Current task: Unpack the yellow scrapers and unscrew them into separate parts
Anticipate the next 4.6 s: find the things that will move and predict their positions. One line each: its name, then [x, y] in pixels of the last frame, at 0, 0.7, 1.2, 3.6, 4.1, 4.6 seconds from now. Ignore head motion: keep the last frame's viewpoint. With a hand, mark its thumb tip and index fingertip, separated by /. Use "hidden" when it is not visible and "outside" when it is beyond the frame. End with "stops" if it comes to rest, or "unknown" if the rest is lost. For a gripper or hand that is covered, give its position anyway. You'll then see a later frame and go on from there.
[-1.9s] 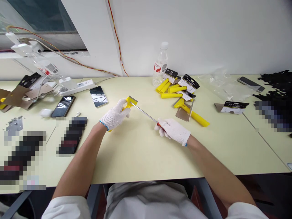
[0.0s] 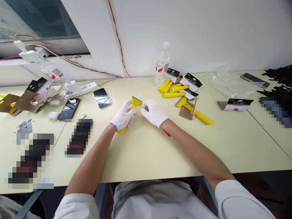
red-handled screwdriver: [166, 132] [159, 119] [160, 112] [156, 118] stops
yellow scraper: [129, 114] [124, 112] [124, 113] hidden [125, 111] [123, 111]
left hand: [137, 110]/[135, 104] [130, 105]/[128, 106] [132, 105]/[128, 108] unknown
right hand: [142, 109]/[141, 110] [162, 124]/[166, 129] [160, 118]/[167, 121] [159, 118]/[162, 128] [159, 117]/[161, 131] [156, 119]/[160, 129]

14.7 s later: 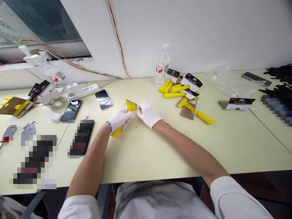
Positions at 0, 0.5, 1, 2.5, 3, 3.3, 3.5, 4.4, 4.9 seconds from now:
red-handled screwdriver: hidden hidden [154, 117] [173, 110] [173, 110] [173, 110] [173, 110] [170, 108] [177, 124]
yellow scraper: [124, 119] [122, 118] [120, 117] [114, 113] [132, 107] [131, 97] [127, 91] [130, 88] [130, 88]
yellow blade clamp plate: hidden hidden hidden [126, 102] [134, 98] [143, 91] [146, 95] stops
right hand: [134, 111]/[136, 107] [141, 116]/[140, 117] [156, 117]/[160, 116] [134, 102]/[131, 102] [133, 99]/[133, 101] [142, 95]/[144, 93] [144, 97]/[146, 94] [165, 106]/[164, 110] [199, 105]/[195, 112]

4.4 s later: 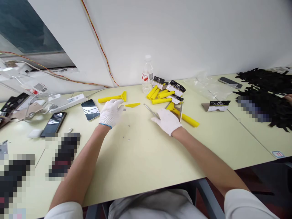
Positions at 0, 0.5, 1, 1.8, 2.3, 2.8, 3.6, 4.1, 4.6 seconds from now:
red-handled screwdriver: [156, 116] [164, 131] [164, 131] [164, 131] [164, 131] [164, 131] [160, 120] [160, 118] [153, 120]
yellow scraper: [184, 117] [184, 115] [161, 112] [148, 125] [122, 106] [139, 128] [107, 119] [109, 122] [110, 123]
black and white packaging card: [178, 112] [178, 112] [158, 110] [144, 125] [188, 108] [195, 108] stops
left hand: [121, 106]/[123, 101] [127, 111]/[129, 108] [144, 108]/[145, 113] [134, 111]/[131, 115] [103, 100]/[102, 101] [127, 114]/[124, 117] [113, 109]/[112, 110] [117, 112]/[115, 114] [118, 115]/[116, 110]
right hand: [153, 113]/[153, 116] [184, 110]/[182, 117] unknown

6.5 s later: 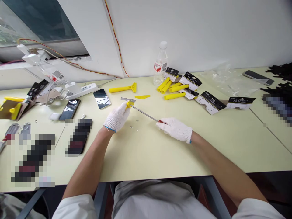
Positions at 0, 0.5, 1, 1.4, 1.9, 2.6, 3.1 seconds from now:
left hand: [128, 108]/[128, 110] [126, 108]/[127, 103] [127, 109]/[128, 106] [126, 107]/[127, 106] [127, 109]/[129, 107] stops
right hand: [155, 124]/[165, 129] [157, 119]/[160, 132] stops

